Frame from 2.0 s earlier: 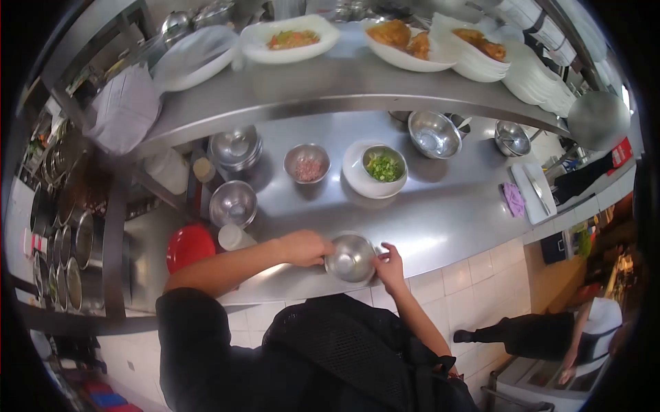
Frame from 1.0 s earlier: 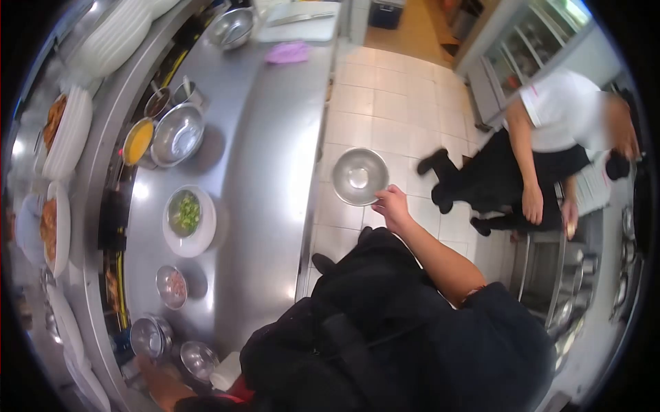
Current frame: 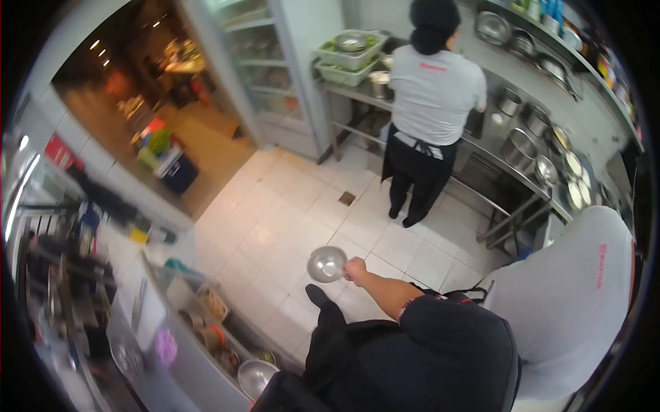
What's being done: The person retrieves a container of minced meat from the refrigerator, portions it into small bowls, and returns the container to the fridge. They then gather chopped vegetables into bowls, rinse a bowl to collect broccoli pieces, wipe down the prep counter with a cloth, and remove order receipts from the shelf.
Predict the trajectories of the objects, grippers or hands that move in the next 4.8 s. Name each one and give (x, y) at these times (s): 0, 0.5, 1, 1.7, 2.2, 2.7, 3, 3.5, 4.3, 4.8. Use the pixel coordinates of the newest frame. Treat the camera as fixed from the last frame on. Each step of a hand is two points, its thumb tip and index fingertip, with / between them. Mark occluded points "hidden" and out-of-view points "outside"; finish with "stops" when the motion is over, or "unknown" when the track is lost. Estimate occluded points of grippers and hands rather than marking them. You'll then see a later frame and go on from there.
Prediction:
small steel bowl: (327, 264) (408, 237) (356, 85) (401, 28) (444, 67) (452, 68) (445, 105) (442, 102) (449, 63) (489, 18)
medium steel bowl: (258, 378) (248, 191) (314, 63) (354, 6) (370, 5) (429, 45) (457, 80) (455, 68) (427, 32) (420, 23)
left hand: (245, 396)/(244, 398) (232, 211)/(231, 212) (294, 75)/(299, 77) (343, 12)/(343, 15) (361, 11)/(359, 14) (423, 50)/(421, 50) (447, 80)/(448, 79) (457, 67)/(459, 67) (420, 37)/(420, 35) (411, 28)/(412, 26)
right hand: (344, 264)/(346, 262) (421, 246)/(419, 248) (365, 98)/(366, 100) (406, 37)/(407, 38) (450, 77)/(450, 79) (460, 78)/(463, 79) (444, 116)/(445, 117) (444, 113)/(446, 114) (460, 72)/(461, 70) (502, 31)/(501, 29)

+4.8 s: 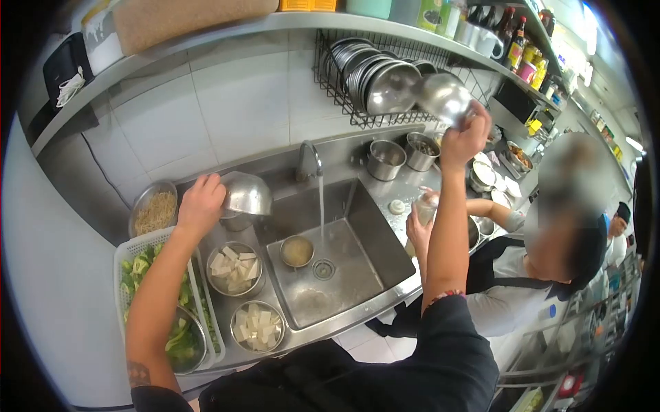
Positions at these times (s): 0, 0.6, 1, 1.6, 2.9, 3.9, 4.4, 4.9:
small steel bowl: (444, 97) (396, 89) stops
medium steel bowl: (244, 194) (155, 204) (98, 281) (104, 308) (117, 295) (113, 313) (122, 359) outside
steel bowl of leafy greens: (177, 340) (177, 340) (177, 340) (177, 340) (177, 340) (177, 340) (166, 319) (162, 245)
handful of broccoli florets: hidden hidden (149, 279) (141, 254) (112, 296) (114, 313) (123, 356) (170, 411)
left hand: (217, 196)/(218, 192) (134, 211)/(129, 207) (93, 302)/(95, 302) (98, 320)/(102, 328) (107, 310)/(109, 314) (106, 330)/(108, 336) (123, 381)/(123, 383) outside
right hand: (461, 117)/(465, 118) (363, 112)/(364, 102) (169, 285)/(145, 272) (140, 258)/(134, 248) (110, 282)/(91, 266) (130, 299)/(117, 284) (163, 290)/(153, 286) (159, 225)/(149, 221)

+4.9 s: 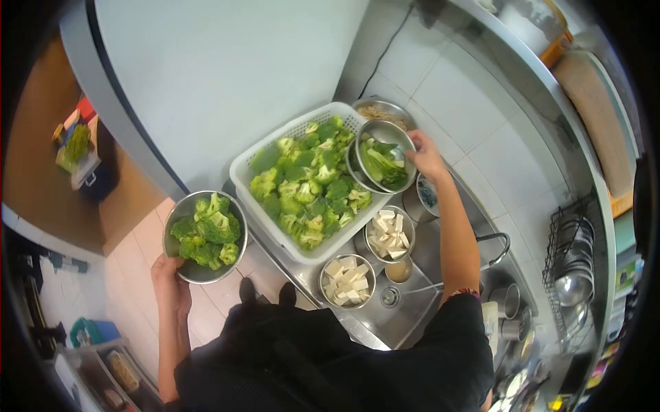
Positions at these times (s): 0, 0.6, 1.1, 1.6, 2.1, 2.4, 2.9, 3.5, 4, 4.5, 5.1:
medium steel bowl: (205, 236) (171, 274) (167, 369) (162, 386) (150, 375) (157, 403) outside outside hidden hidden hidden
handful of broccoli florets: (207, 234) (149, 302) (160, 383) (156, 401) (132, 402) outside hidden hidden hidden hidden hidden
left hand: (179, 256)/(183, 246) (149, 323)/(145, 316) (164, 401)/(159, 394) outside/(156, 411) outside outside outside unknown
right hand: (408, 150)/(405, 136) (365, 129)/(365, 118) (188, 255)/(194, 225) (326, 215)/(359, 190) (111, 306)/(107, 302) outside unknown

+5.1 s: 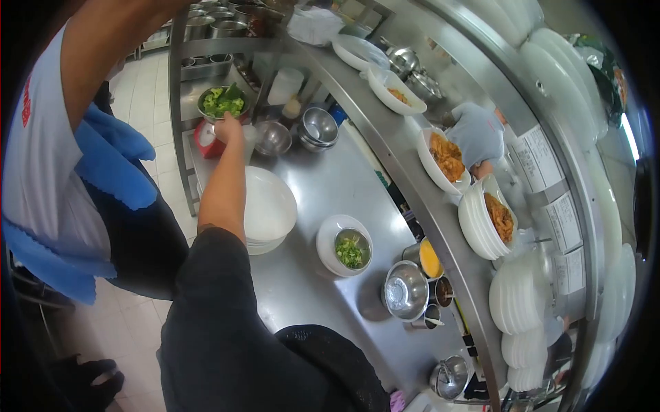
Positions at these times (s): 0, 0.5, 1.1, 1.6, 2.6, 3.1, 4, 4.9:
medium steel bowl: (223, 104) (224, 103) (300, 163) (338, 367) (436, 352) stops
handful of broccoli florets: (223, 102) (224, 101) (290, 157) (347, 370) (418, 365) (444, 360) stops
metal tongs: (445, 375) (445, 375) (445, 375) (445, 375) (445, 375) (445, 372) (434, 393) (433, 402)
large steel mixing bowl: (450, 377) (450, 377) (450, 377) (450, 377) (450, 377) (445, 383) outside outside
left hand: (226, 108)/(230, 116) (218, 109)/(218, 123) (276, 178)/(275, 178) (339, 356)/(337, 354) (345, 346)/(343, 343) (443, 380)/(449, 375) (426, 406)/(424, 405) outside/(417, 411)
right hand: (353, 370)/(359, 368) (347, 361)/(354, 359) (341, 354)/(342, 352) (345, 390)/(346, 393) (395, 373)/(392, 373) (447, 398)/(447, 398) outside outside

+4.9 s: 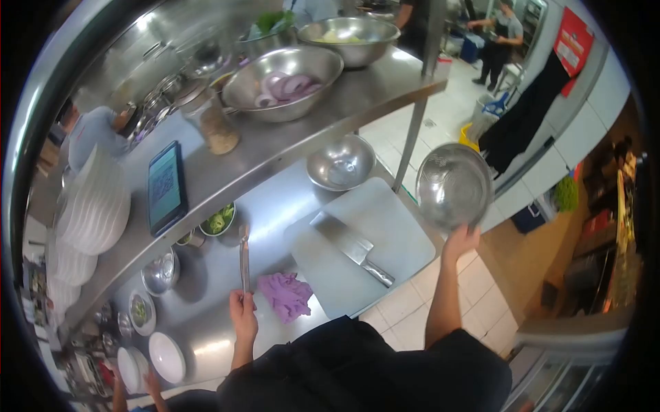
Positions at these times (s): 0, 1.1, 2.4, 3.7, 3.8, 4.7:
metal tongs: (244, 263) (243, 263) (163, 276) stops
large steel mixing bowl: (454, 186) (344, 157) stops
purple cloth: (286, 295) (286, 295) (272, 311) (278, 307) stops
left hand: (248, 291)/(249, 293) (246, 272)/(241, 271) (255, 303)/(252, 290) (121, 185)/(108, 153) (120, 185)/(106, 154) (116, 193)/(105, 159)
right hand: (460, 218)/(463, 212) (370, 268)/(373, 268) (267, 299)/(265, 287) (123, 136)/(138, 129) (118, 142)/(140, 122) (115, 149)/(142, 116)

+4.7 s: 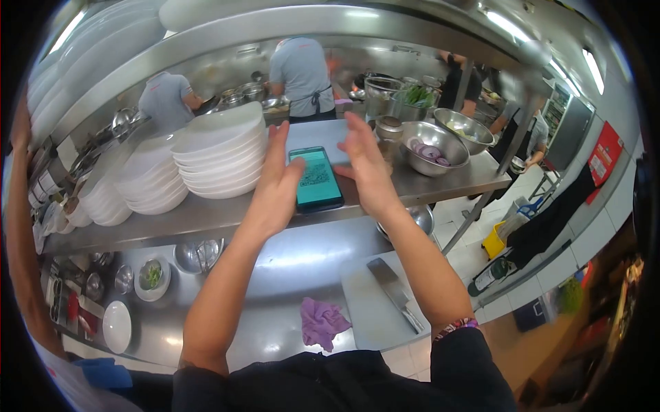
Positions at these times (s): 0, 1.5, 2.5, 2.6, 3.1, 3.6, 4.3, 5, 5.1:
purple cloth: (323, 323) (324, 325) (313, 328) (309, 333) (204, 337) (160, 302) (155, 286) (152, 305) (152, 313)
small steel bowl: (124, 278) (124, 278) (124, 278) (124, 278) (124, 278) (124, 278) (117, 292) (26, 278) hidden
left hand: (299, 156)/(284, 123) (314, 334)/(315, 325) (256, 387)/(255, 379) (243, 404)/(240, 397) (221, 410)/(215, 404) (144, 342)/(140, 337) (114, 304)/(115, 302) (31, 286)/(29, 289) (32, 286)/(30, 288)
right hand: (355, 128)/(346, 116) (341, 142)/(338, 128) (312, 345)/(310, 328) (305, 343)/(304, 324) (194, 353)/(188, 335) (146, 311)/(144, 295) (142, 295)/(142, 280) (137, 313)/(138, 296) (138, 322)/(138, 305)

